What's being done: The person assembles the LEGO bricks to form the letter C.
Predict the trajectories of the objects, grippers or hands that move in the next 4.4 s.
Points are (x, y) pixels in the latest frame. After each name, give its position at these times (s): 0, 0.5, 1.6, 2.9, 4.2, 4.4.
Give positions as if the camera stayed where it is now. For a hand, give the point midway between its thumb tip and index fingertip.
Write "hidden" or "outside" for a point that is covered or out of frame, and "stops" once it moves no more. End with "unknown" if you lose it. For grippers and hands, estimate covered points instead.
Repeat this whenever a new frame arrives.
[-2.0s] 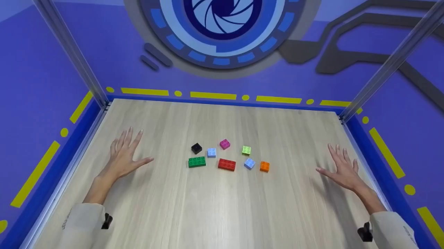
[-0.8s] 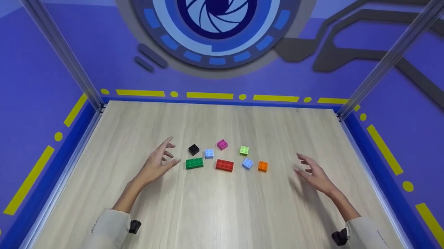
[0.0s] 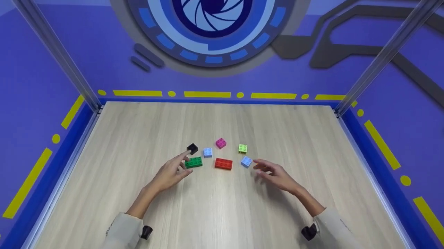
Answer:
red long LEGO brick: (223, 164) (223, 164) (223, 164) (224, 174) stops
left hand: (194, 163) (201, 169) (217, 167) (221, 178) stops
right hand: (257, 169) (242, 173) (235, 169) (235, 176) (262, 164) (268, 164)

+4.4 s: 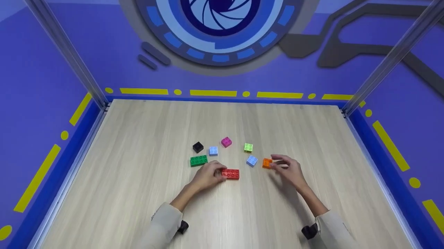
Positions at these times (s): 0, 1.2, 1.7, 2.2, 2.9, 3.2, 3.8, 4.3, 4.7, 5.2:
orange square LEGO brick: (267, 163) (267, 163) (265, 163) (265, 163) (249, 168) (245, 170) (243, 172) stops
right hand: (273, 163) (272, 166) (266, 165) (266, 166) (251, 172) (246, 174) (243, 175) stops

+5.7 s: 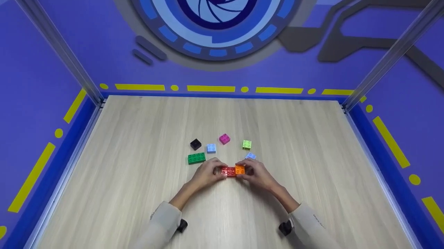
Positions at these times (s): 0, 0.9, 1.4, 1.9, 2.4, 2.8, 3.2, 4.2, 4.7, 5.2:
light blue square LEGO brick: (212, 148) (212, 148) (211, 148) (212, 148) (214, 150) (220, 153) (221, 160) (219, 168) stops
left hand: (230, 174) (226, 165) (216, 149) (216, 151) (219, 153) (225, 156) (226, 164) (225, 171) stops

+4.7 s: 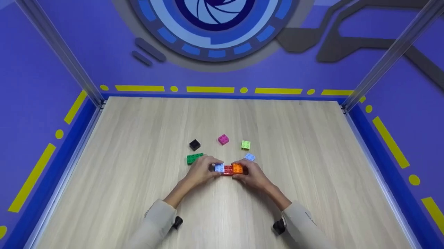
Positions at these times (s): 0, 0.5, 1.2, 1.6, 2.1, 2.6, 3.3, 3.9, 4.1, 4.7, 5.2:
black square LEGO brick: (195, 145) (195, 145) (195, 145) (195, 145) (195, 145) (195, 145) (208, 152) (216, 166) stops
left hand: (224, 171) (224, 171) (219, 160) (198, 146) (195, 149) (198, 148) (212, 155) (219, 168) (220, 168) (222, 168) (224, 169)

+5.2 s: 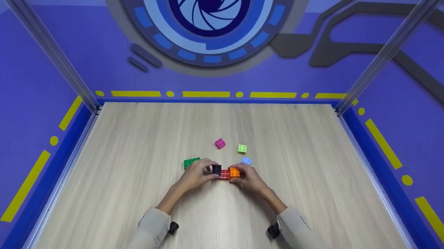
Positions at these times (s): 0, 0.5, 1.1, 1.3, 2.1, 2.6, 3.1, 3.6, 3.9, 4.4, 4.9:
magenta square LEGO brick: (220, 143) (220, 143) (220, 143) (220, 143) (220, 143) (220, 143) (220, 143) (218, 147) (217, 151) stops
left hand: (221, 173) (221, 173) (220, 173) (221, 173) (218, 166) (217, 145) (226, 146) (223, 150) (220, 154) stops

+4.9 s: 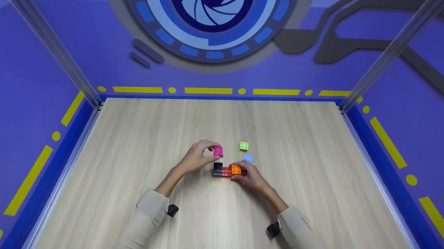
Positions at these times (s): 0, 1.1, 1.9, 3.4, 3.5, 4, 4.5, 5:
magenta square LEGO brick: (218, 151) (218, 164) stops
left hand: (223, 154) (222, 168) (223, 168) (222, 169) (223, 170) (234, 148) (245, 146) (245, 150)

